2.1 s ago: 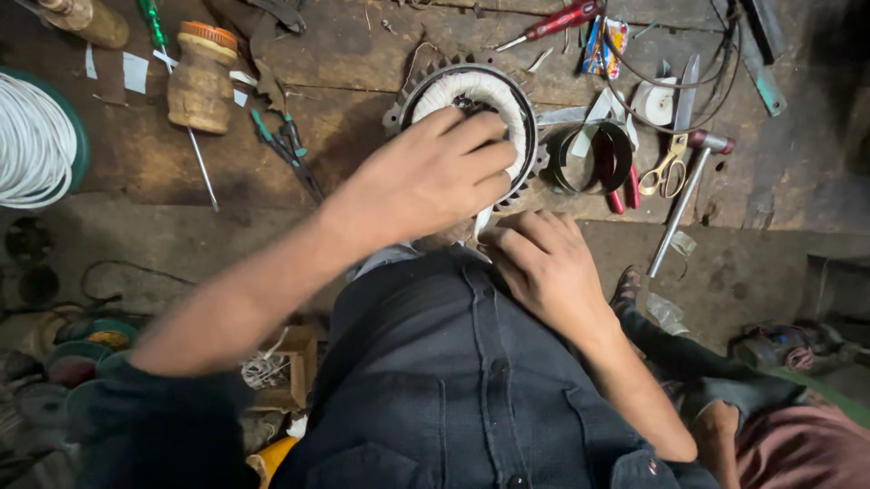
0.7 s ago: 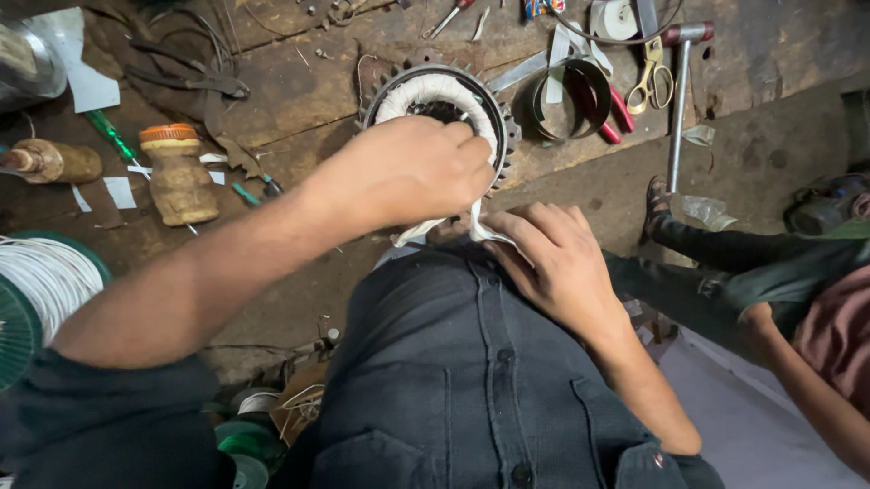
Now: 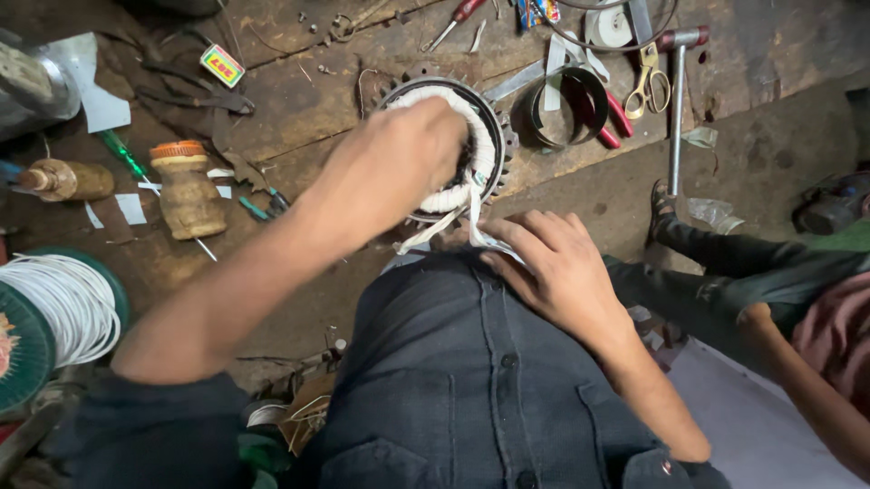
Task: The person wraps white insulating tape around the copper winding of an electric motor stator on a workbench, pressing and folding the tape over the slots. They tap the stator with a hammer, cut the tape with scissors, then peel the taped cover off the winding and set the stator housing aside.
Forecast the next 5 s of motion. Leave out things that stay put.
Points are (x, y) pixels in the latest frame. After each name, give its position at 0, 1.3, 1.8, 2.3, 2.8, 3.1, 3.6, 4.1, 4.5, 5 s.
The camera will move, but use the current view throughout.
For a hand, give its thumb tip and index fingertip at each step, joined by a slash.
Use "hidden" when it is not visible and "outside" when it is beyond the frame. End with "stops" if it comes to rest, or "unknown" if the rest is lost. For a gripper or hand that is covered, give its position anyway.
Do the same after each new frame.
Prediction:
white insulating tape strip: (478, 231) (445, 215) (443, 151) (402, 169) (455, 171) (483, 202) (476, 187) (477, 152) (482, 142) (473, 182)
left hand: (449, 153)/(446, 143) (457, 186)/(489, 157) (425, 133)/(394, 158) (390, 206)/(380, 195) (486, 200)/(469, 195) (497, 234)/(479, 223) (463, 209)/(462, 194) (451, 161)/(449, 149) (454, 161)/(447, 147) (454, 175)/(466, 155)
right hand: (487, 262)/(486, 224) (503, 261)/(508, 229) (491, 207)/(509, 172) (477, 191)/(499, 160) (511, 163)/(515, 152) (505, 205)/(505, 210) (501, 193)/(513, 191) (480, 135)/(474, 129) (490, 128)/(484, 119) (480, 159)/(475, 122)

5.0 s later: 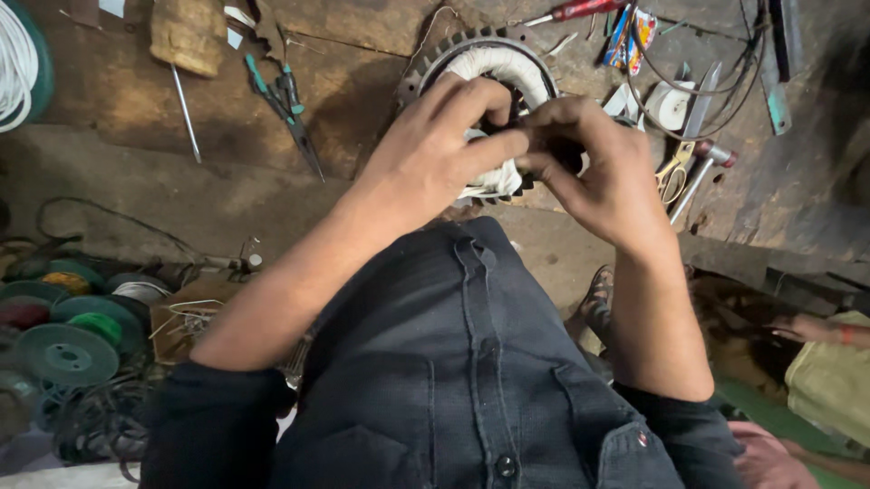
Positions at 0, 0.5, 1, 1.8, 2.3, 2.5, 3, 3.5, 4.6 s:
white insulating tape strip: (506, 174) (521, 157) (520, 196) (510, 197) (546, 96) (509, 163) (486, 149) (437, 133) (490, 176)
left hand: (494, 158)/(517, 145) (500, 170)/(512, 135) (488, 185)/(510, 170) (504, 194)/(499, 179) (503, 197)/(497, 182) (492, 167)/(502, 125) (457, 122)/(476, 109) (477, 145)/(453, 124) (500, 120)/(482, 78)
right hand: (523, 157)/(539, 118) (531, 150)/(550, 140) (536, 182)/(540, 177) (511, 146)/(486, 121) (539, 114)/(562, 106) (544, 173)/(539, 161) (524, 166)/(522, 144) (439, 222)/(426, 196) (491, 206)/(486, 181)

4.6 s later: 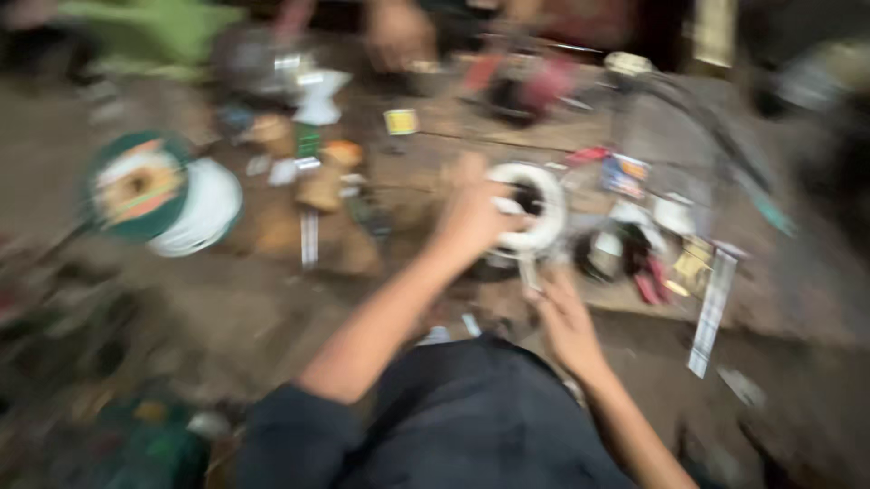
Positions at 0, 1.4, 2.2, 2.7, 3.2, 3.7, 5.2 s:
white insulating tape strip: (527, 272) (513, 285) hidden hidden hidden (483, 251) (505, 276)
left hand: (529, 227)/(513, 202) (508, 273)/(507, 272) (491, 272)/(475, 261) unknown
right hand: (531, 295)/(525, 277) (532, 348)/(527, 331) (495, 284)/(491, 270) unknown

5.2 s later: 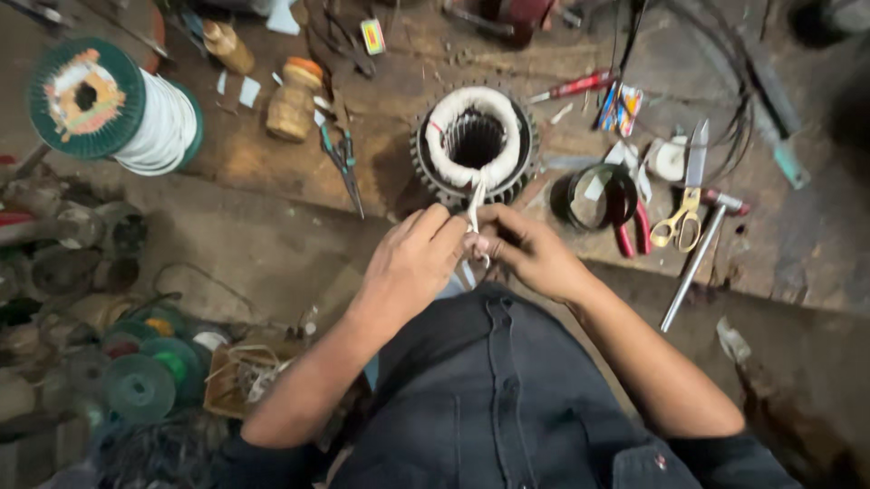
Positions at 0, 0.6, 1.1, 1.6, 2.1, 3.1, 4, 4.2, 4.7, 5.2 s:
white insulating tape strip: (474, 215) (483, 193) (464, 196) (446, 199) (428, 201) (431, 200) (440, 196) (448, 202) (439, 203) (452, 214)
brass-handled scissors: (689, 200) (689, 200) (689, 200) (689, 200) (689, 200) (625, 272) (506, 269) (501, 236) (475, 220) (483, 210)
left hand: (467, 240)/(462, 229) (478, 227)/(479, 218) (514, 181)/(504, 187) unknown
right hand: (475, 247)/(470, 226) (490, 199)/(499, 207) (493, 145)/(509, 117) (461, 194)/(458, 179) (652, 211)/(662, 200) (614, 309)/(605, 298) (560, 283)/(512, 303) (555, 251)/(500, 275) (536, 233)/(488, 269) (522, 246)/(484, 264)

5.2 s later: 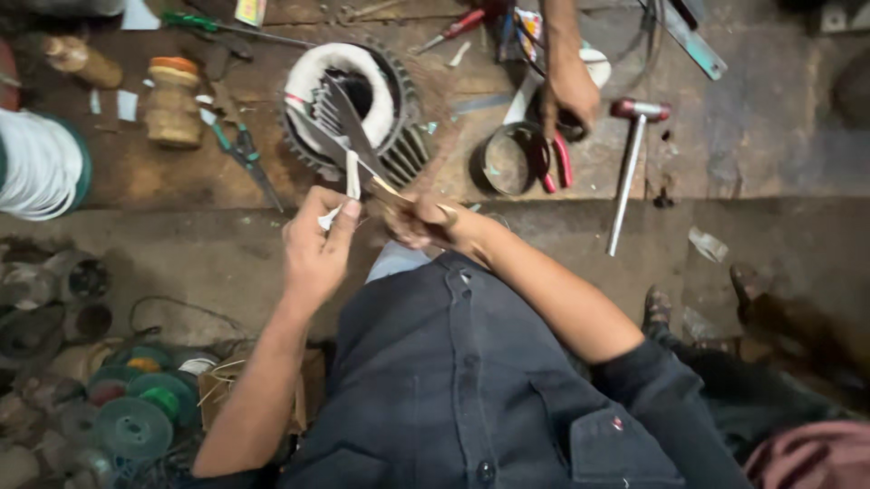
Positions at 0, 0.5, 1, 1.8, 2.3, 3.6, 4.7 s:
green finned motor stator: (353, 114) (353, 114) (353, 114) (353, 114) (353, 113) (523, 182) (546, 121)
white insulating tape strip: (347, 190) (190, 278) hidden hidden hidden hidden hidden
brass-handled scissors: (378, 179) (582, 158) (629, 88) (670, 78) stops
coiled green plastic sheet: (513, 159) (513, 159) (513, 159) (575, 61) (621, 97) stops
left hand: (351, 201)/(345, 206) (193, 279)/(184, 292) unknown
right hand: (421, 208)/(399, 235) (553, 193)/(558, 198) (588, 122)/(611, 105) (555, 98)/(577, 41) (297, 170)/(322, 117) (571, 203)/(573, 192) (618, 71)/(641, 45)

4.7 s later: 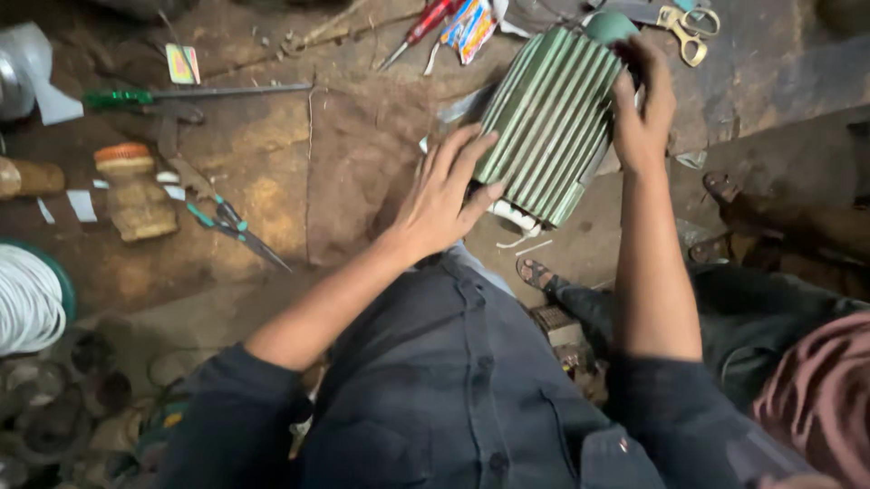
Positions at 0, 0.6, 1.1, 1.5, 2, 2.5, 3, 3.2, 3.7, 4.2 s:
green finned motor stator: (548, 126) (524, 139) (521, 145) (425, 178) (355, 196) (373, 192) (341, 219) (374, 188) (376, 180) (361, 183)
left hand: (501, 182)/(492, 124) (442, 125)/(442, 76) (507, 129)/(479, 85) (347, 180)/(345, 147) (282, 223)/(275, 191) (381, 268)/(388, 204) (373, 270)/(354, 249) (391, 229)/(375, 213) (386, 220)/(373, 199) (331, 247)/(322, 239)
right hand: (618, 61)/(635, 22) (600, 106)/(610, 88) (571, 136)/(593, 100) (422, 258)/(448, 182) (345, 288)/(346, 217) (432, 258)/(466, 217) (368, 186)/(376, 145) (398, 142)/(400, 103) (375, 139)/(375, 93) (457, 188)/(445, 143)

